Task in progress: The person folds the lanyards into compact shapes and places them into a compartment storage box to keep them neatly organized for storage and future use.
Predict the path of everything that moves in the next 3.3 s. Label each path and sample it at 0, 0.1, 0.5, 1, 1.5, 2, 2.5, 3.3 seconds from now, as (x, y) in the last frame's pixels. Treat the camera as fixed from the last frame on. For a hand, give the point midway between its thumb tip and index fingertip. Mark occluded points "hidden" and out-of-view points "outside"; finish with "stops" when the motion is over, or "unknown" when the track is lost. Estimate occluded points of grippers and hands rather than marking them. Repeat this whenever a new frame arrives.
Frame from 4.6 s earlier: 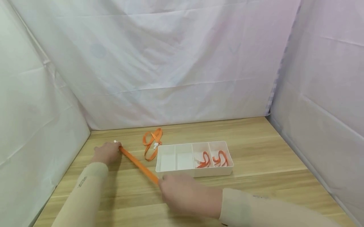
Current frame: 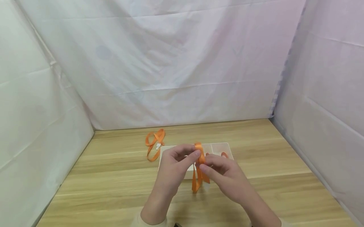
orange lanyard with white clip: (200, 165) (199, 165) (198, 166) (202, 165) (210, 164) (208, 163) (208, 163) (203, 163)
left hand: (201, 154) (201, 154) (199, 154) (201, 152) (210, 163) (207, 164) (207, 164) (203, 163)
right hand: (200, 169) (199, 171) (197, 175) (200, 169) (203, 150) (201, 147) (205, 152) (197, 148)

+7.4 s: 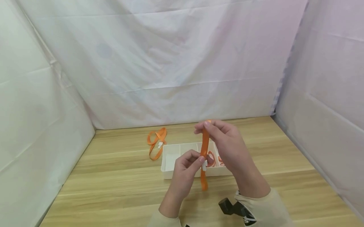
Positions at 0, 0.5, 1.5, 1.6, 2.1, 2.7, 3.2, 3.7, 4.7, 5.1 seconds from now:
orange lanyard with white clip: (204, 151) (207, 147) (207, 138) (205, 139) (205, 137) (200, 135) (202, 133) (202, 137) stops
left hand: (206, 160) (208, 162) (207, 165) (207, 165) (207, 162) (207, 134) (208, 142) (209, 147) (211, 149) (209, 150)
right hand: (201, 127) (204, 116) (201, 109) (201, 110) (198, 112) (191, 120) (194, 118) stops

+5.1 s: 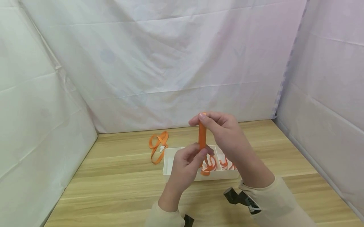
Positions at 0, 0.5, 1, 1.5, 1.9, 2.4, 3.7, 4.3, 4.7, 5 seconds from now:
left hand: (210, 153) (208, 152) (210, 153) (210, 153) (208, 155) (211, 152) (203, 140) (203, 141) (212, 149) (213, 154)

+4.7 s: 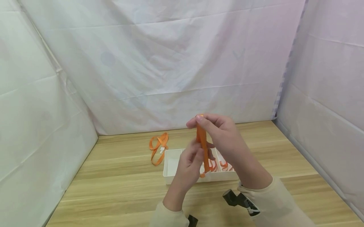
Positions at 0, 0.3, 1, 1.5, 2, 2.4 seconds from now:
orange lanyard with white clip: (204, 143) (202, 141) (201, 142) (202, 140) (205, 133) (205, 129)
left hand: (211, 151) (213, 156) (207, 151) (206, 149) (200, 150) (193, 150)
right hand: (193, 122) (196, 120) (197, 119) (197, 119) (204, 110) (208, 107)

